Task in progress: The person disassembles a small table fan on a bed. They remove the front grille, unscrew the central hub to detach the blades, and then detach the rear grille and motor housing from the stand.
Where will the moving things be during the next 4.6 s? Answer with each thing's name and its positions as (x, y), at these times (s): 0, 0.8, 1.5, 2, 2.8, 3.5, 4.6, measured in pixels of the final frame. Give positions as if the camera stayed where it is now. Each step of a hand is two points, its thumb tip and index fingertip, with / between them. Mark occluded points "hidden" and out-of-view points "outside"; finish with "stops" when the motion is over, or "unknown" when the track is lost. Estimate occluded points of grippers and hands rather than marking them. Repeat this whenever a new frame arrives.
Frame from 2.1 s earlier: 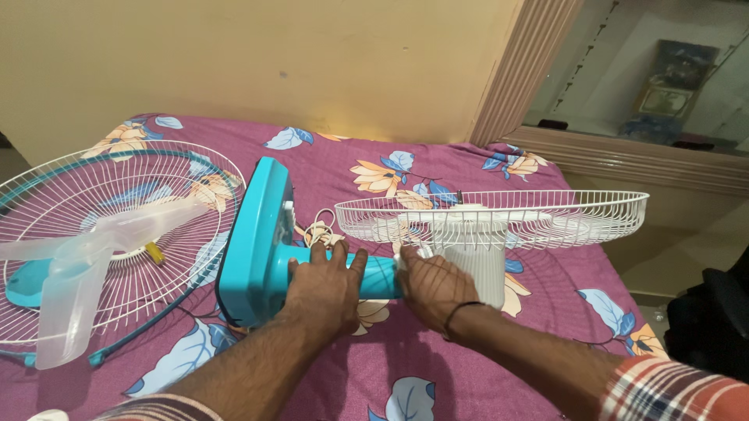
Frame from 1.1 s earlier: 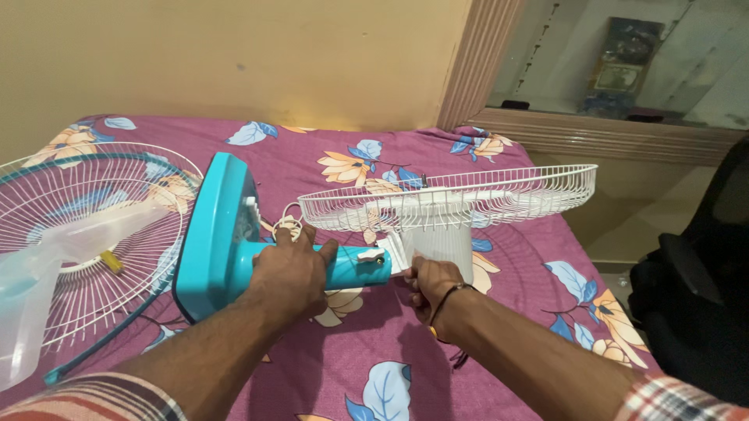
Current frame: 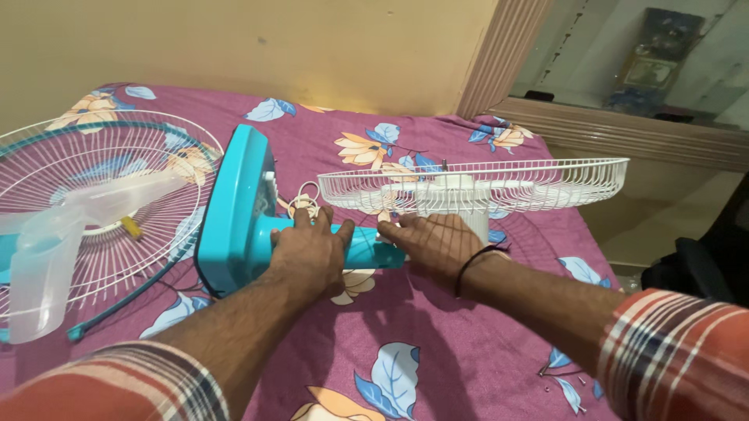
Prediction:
left hand: (335, 285)/(346, 225) (337, 293)/(348, 221) (347, 303)/(349, 220) (345, 303)/(350, 219) (336, 296)/(350, 220) (340, 297)/(351, 219) (345, 301)/(351, 220)
right hand: (406, 260)/(386, 232) (398, 218)/(393, 248) (411, 260)/(398, 225) (417, 235)/(432, 227) (389, 238)/(409, 236) (418, 277)/(385, 241) (389, 251)/(395, 236)

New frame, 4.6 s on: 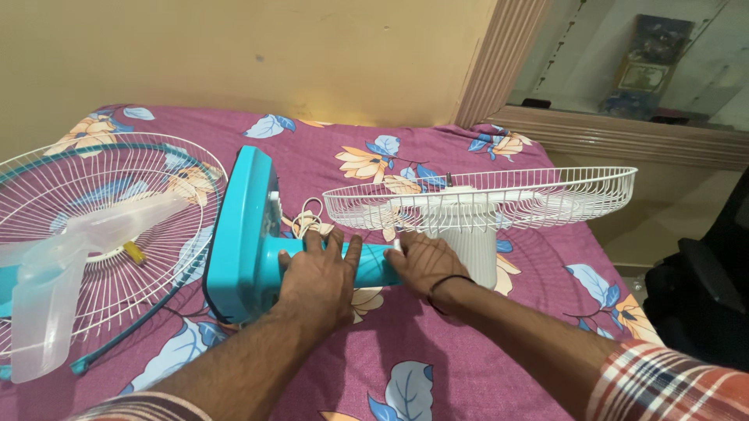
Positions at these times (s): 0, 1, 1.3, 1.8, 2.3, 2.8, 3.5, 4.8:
left hand: (354, 317)/(357, 234) (352, 313)/(356, 234) (340, 309)/(357, 234) (341, 307)/(357, 235) (344, 311)/(356, 235) (346, 313)/(355, 235) stops
right hand: (395, 263)/(400, 249) (429, 258)/(427, 264) (406, 239)/(413, 252) (403, 260)/(399, 245) (414, 279)/(387, 253) (416, 237)/(407, 264) (412, 277)/(389, 264) (409, 270)/(396, 243)

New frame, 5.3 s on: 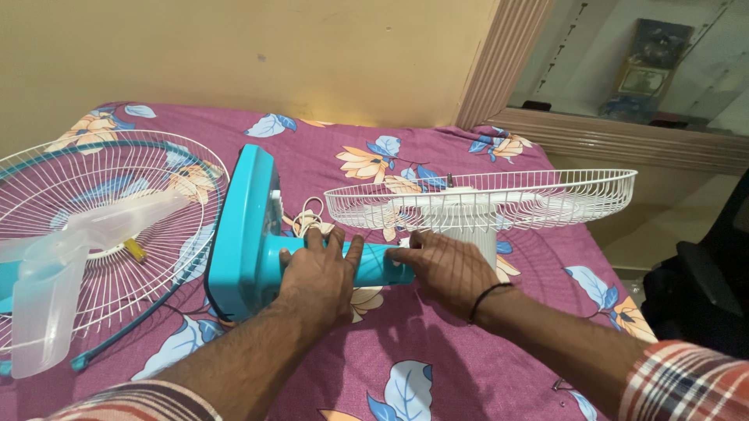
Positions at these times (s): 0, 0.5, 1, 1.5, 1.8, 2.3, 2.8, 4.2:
right hand: (419, 277)/(391, 254) (433, 258)/(430, 264) (389, 249)/(404, 238) (419, 280)/(389, 254) (417, 277)/(398, 256) (424, 250)/(415, 261) (403, 262)/(393, 236) (415, 238)/(402, 261)

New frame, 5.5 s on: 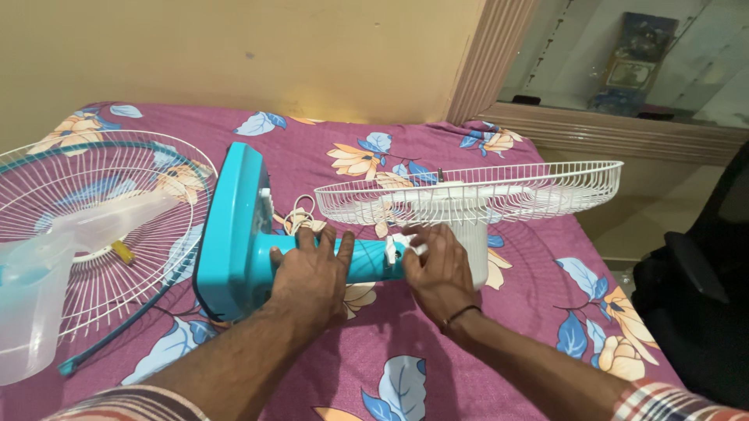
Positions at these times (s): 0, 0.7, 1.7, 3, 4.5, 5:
white wing-knob bolt: (391, 250) (393, 244) (393, 250) (391, 250) (590, 285) (587, 356)
left hand: (342, 315)/(347, 232) (352, 319)/(348, 231) (336, 309)/(348, 232) (336, 296)/(349, 230) (574, 312)/(567, 317) (576, 357)/(573, 363)
right hand: (411, 252)/(414, 241) (383, 246)/(392, 236) (422, 257)/(413, 235) (407, 259)/(388, 246) (608, 288)/(604, 293) (622, 362)/(607, 358)

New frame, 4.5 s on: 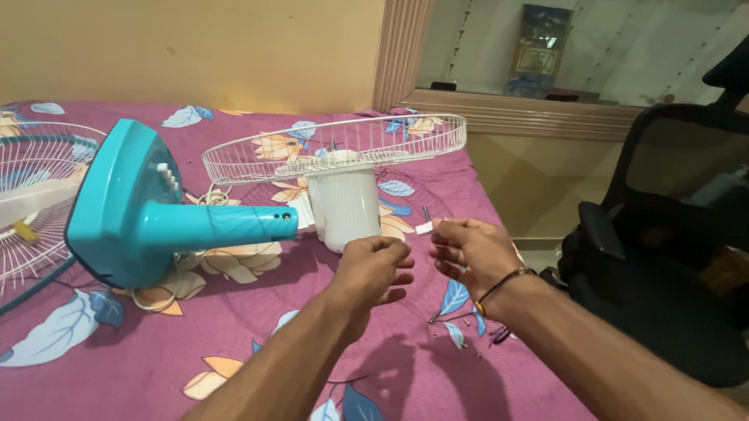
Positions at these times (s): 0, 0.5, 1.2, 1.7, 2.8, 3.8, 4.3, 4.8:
white wing-knob bolt: (425, 225) (429, 286) (412, 334) (406, 337) (417, 350) stops
left hand: (407, 247)/(411, 255) (422, 290)/(424, 296) (411, 343)/(404, 342) (409, 354)/(398, 336) (257, 293)/(263, 274) (170, 234)/(186, 215) (225, 256)/(224, 226) (215, 255)/(218, 200)
right hand: (440, 225)/(440, 232) (459, 289)/(452, 289) (510, 329)/(502, 329) (502, 331)/(492, 331) (373, 281)/(365, 280) (385, 167)/(404, 193) (396, 106)/(404, 135) (409, 103)/(385, 133)

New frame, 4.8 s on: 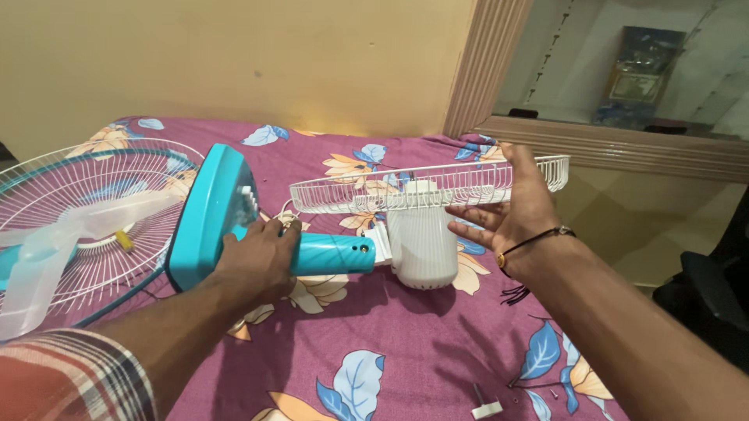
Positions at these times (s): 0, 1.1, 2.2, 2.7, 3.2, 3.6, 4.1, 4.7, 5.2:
teal table fan with white motor and rear grille: (337, 246) (337, 243) (358, 210) (362, 208) (345, 212) stops
left hand: (288, 279)/(294, 224) (305, 285)/(294, 239) (357, 244)/(331, 209) (354, 237)/(332, 212) (312, 208)/(299, 205) (255, 181)/(250, 166) (210, 152)/(213, 146) (263, 176)/(271, 164) (264, 197)/(264, 193)
right hand: (509, 143)/(472, 168) (466, 136)/(517, 178) (461, 113)/(455, 120) (457, 103)/(447, 119) (466, 121)/(459, 142) (373, 182)/(380, 176) (262, 140)/(265, 149) (287, 149)/(282, 151) (294, 150)/(292, 150)

